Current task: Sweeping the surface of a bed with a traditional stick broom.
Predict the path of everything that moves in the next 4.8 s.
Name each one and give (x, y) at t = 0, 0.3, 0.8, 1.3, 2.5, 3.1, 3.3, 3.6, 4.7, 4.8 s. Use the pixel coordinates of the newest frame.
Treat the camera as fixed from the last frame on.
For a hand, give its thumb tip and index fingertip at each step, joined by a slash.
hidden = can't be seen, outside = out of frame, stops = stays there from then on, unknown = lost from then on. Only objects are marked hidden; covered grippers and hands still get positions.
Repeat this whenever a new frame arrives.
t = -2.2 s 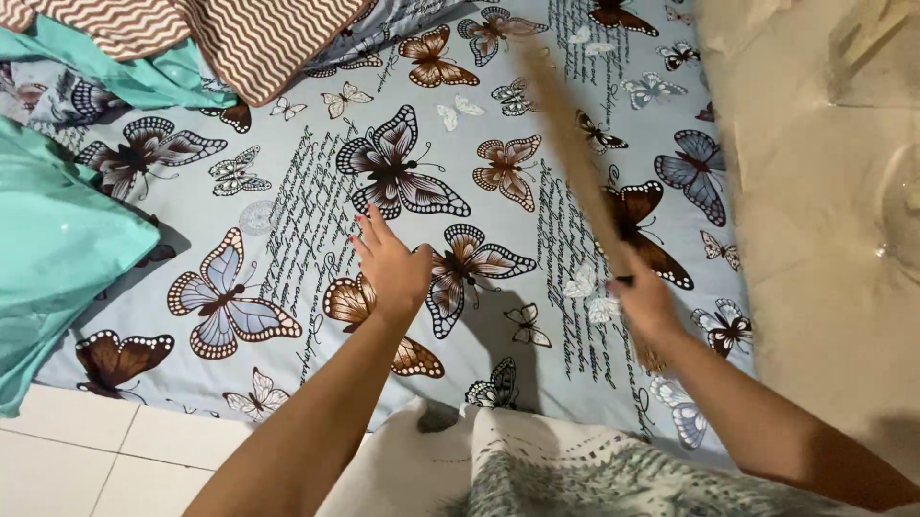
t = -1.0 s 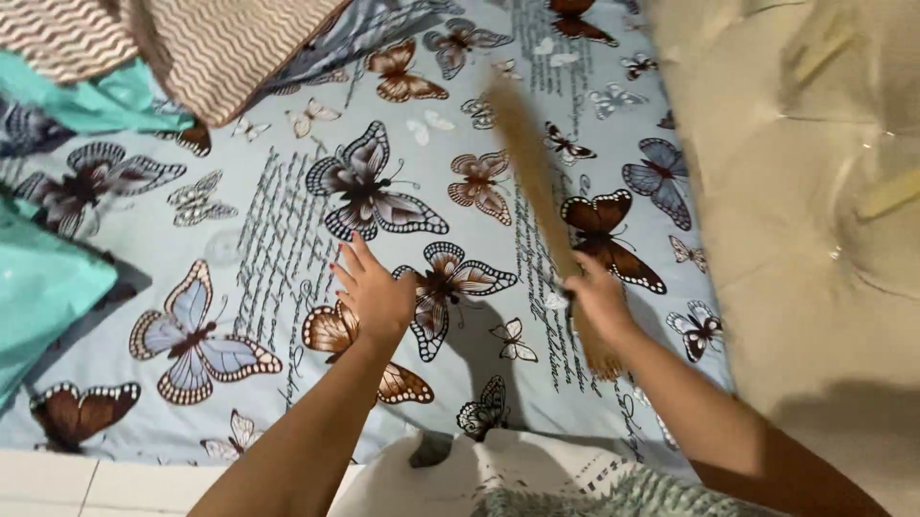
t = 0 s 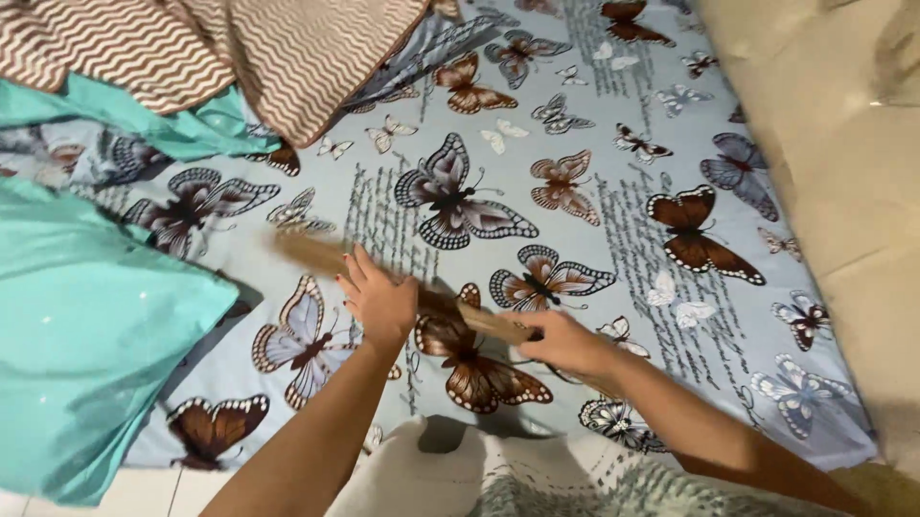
brown stick broom: (434, 303) (582, 219) (630, 152) (426, 175) (500, 403) (549, 346) (551, 401) (678, 214) (511, 320) (536, 248)
left hand: (413, 279)/(353, 245) (443, 239)/(389, 201) (425, 204)/(376, 171) (407, 197)/(356, 170) (449, 293)/(387, 268) (515, 298)/(453, 278) (518, 297)/(464, 276) (551, 284)/(489, 265) (413, 300)/(344, 277) (412, 301)/(341, 277)
right hand: (525, 353)/(499, 314) (604, 274)/(612, 242) (621, 186)/(621, 173) (480, 213)/(460, 188) (602, 368)/(560, 357) (653, 380)/(628, 347) (656, 378)/(621, 357) (731, 291)/(728, 256) (609, 349)/(585, 329) (620, 330)/(613, 304)

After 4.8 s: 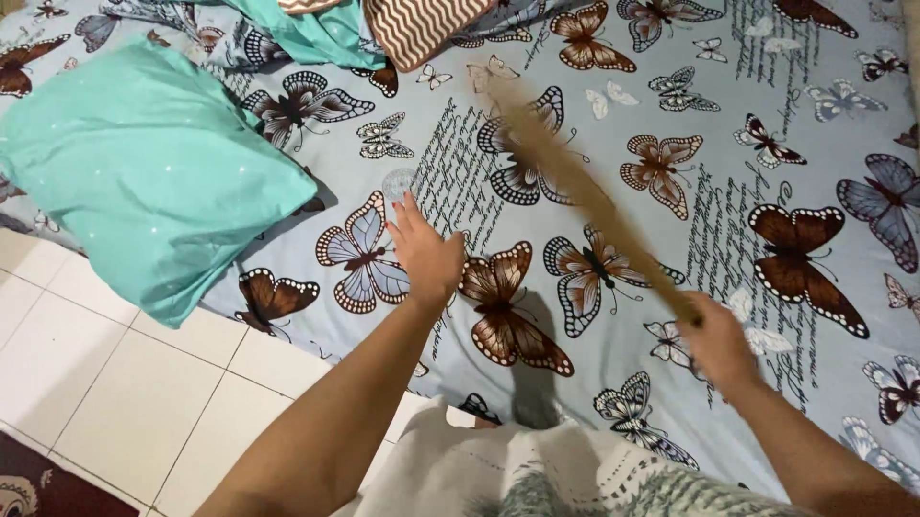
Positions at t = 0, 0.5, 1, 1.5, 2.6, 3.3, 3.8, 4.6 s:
brown stick broom: (604, 218) (776, 252) (599, 338) (673, 273) (482, 308) (757, 220) (508, 343) (690, 285)
left hand: (462, 235)/(403, 194) (500, 238)/(442, 198) (566, 260)/(506, 232) (596, 255)/(539, 222) (429, 192)/(366, 162) (547, 228)/(486, 195) (484, 241)/(419, 220) (508, 192)/(471, 137)
right hand: (669, 325)/(670, 297) (756, 298)/(751, 295) (705, 386)/(660, 340) (760, 347)/(739, 309) (563, 310)/(537, 287) (755, 255)/(749, 234) (569, 335)/(552, 328) (676, 308)/(692, 295)

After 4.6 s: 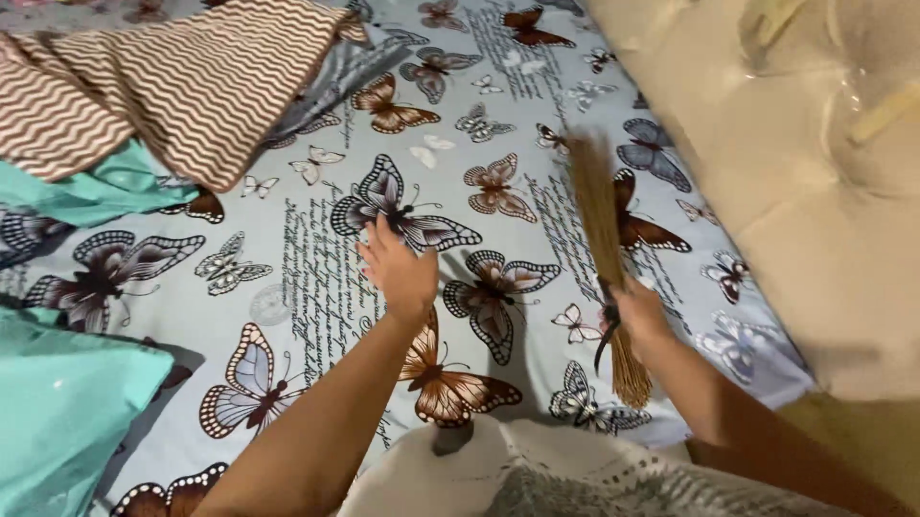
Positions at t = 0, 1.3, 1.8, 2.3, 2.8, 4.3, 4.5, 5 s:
brown stick broom: (608, 266) (661, 212) (529, 221) (365, 439) (555, 226) (672, 226) (629, 212) (424, 221)
left hand: (431, 252)/(377, 218) (470, 316)/(403, 308) (427, 320)/(362, 302) (313, 340)/(239, 343) (429, 287)/(364, 275) (462, 294)/(403, 268) (445, 305)/(390, 286) (327, 323)/(258, 314)
right hand: (608, 289)/(612, 272) (658, 245)/(653, 222) (547, 245)/(546, 230) (444, 400)/(421, 381) (597, 268)/(585, 243) (679, 252)/(672, 246) (637, 240)/(632, 224) (447, 238)/(437, 221)

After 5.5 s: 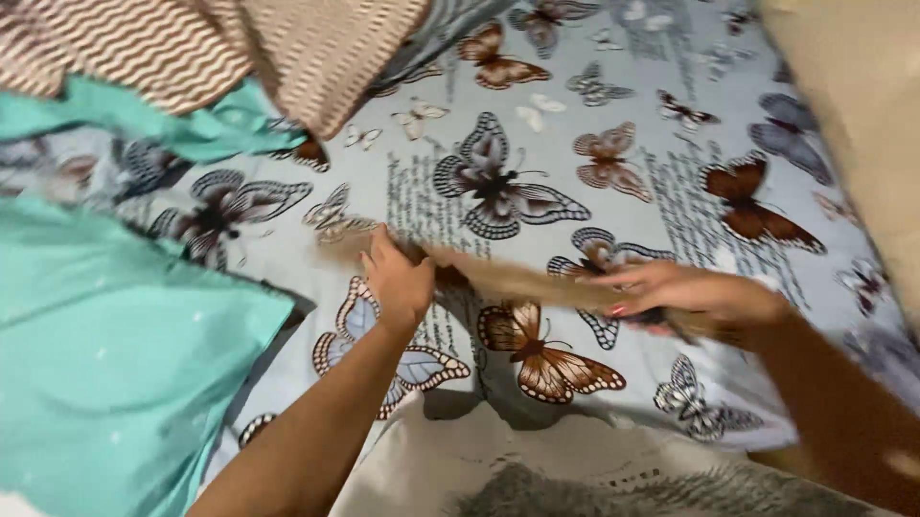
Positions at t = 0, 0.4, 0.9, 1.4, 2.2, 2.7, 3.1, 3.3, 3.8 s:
brown stick broom: (517, 283) (592, 232) (544, 275) (811, 164) (835, 59) (577, 225) (604, 234) (705, 253) (543, 363)
left hand: (429, 260)/(377, 224) (460, 247)/(407, 209) (455, 255)/(404, 225) (533, 288)/(507, 259) (599, 254)/(549, 232) (556, 243)/(507, 215) (488, 238)/(430, 206) (474, 251)/(411, 213) (475, 308)/(403, 293)
right hand: (612, 312)/(586, 283) (611, 280)/(611, 265) (653, 323)/(622, 293) (777, 232)/(781, 211) (808, 119)/(809, 106) (675, 267)/(640, 237) (704, 351)/(696, 316) (718, 352)/(721, 330) (651, 400)/(632, 377)

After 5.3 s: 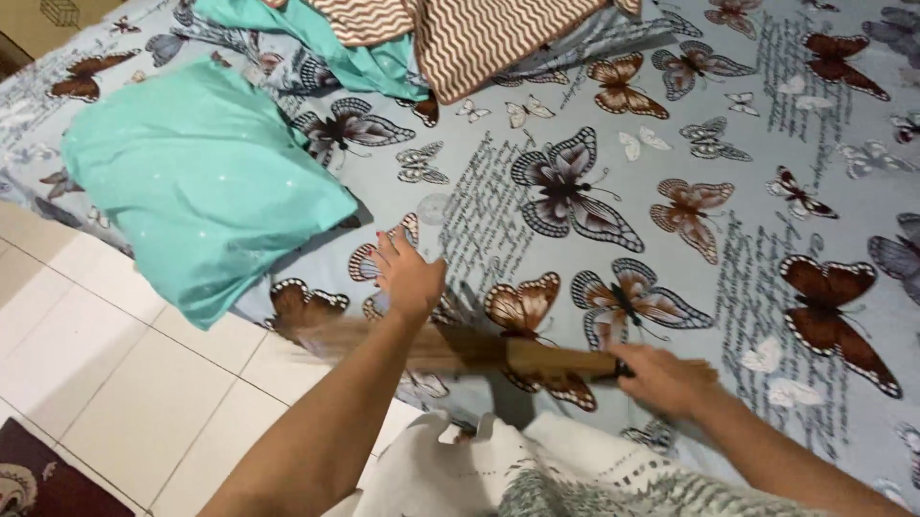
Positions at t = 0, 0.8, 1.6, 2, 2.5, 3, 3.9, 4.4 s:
brown stick broom: (496, 355) (850, 326) (818, 284) (797, 316) (614, 357) (907, 297) (602, 273) (761, 271)
left hand: (442, 262)/(396, 230) (591, 317)/(544, 278) (613, 309)/(578, 263) (611, 309)/(571, 262) (595, 301)/(557, 262) (591, 295)/(549, 252) (500, 267)/(467, 223) (531, 289)/(489, 249)
right hand: (622, 382)/(605, 342) (816, 413)/(838, 398) (837, 388)/(857, 352) (765, 389)/(795, 352) (720, 401)/(693, 362) (841, 349)/(856, 341) (678, 362)/(669, 324) (740, 315)/(762, 306)

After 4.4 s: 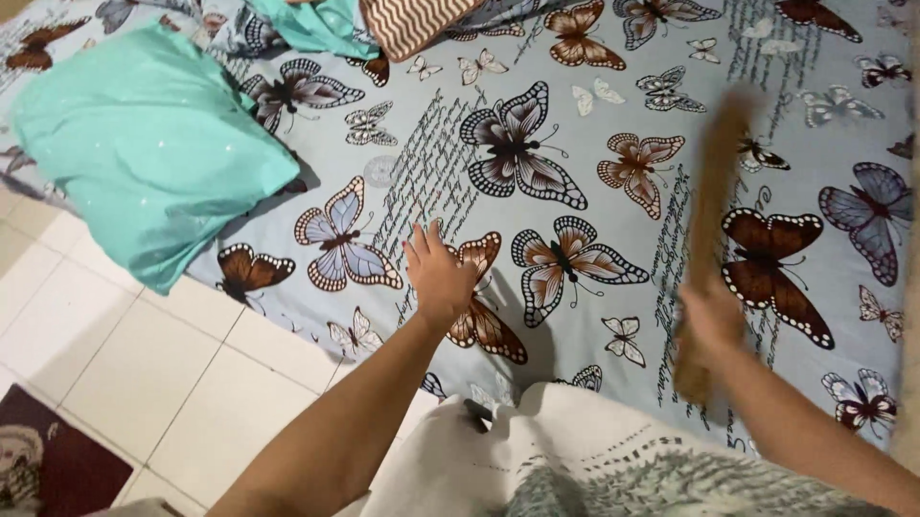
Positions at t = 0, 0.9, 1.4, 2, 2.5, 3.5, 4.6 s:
brown stick broom: (706, 247) (654, 230) (451, 275) (714, 242) (505, 296) (586, 285) (487, 291)
left hand: (472, 263)/(432, 223) (428, 233)/(392, 187) (459, 233)/(438, 180) (459, 228)/(428, 186) (505, 239)/(457, 202) (537, 265)/(500, 219) (479, 197)/(445, 132)
right hand: (682, 291)/(707, 282) (630, 313)/(654, 283) (494, 343)/(499, 304) (680, 307)/(717, 281) (575, 357)/(561, 317) (658, 393)/(650, 350) (523, 374)/(541, 337)

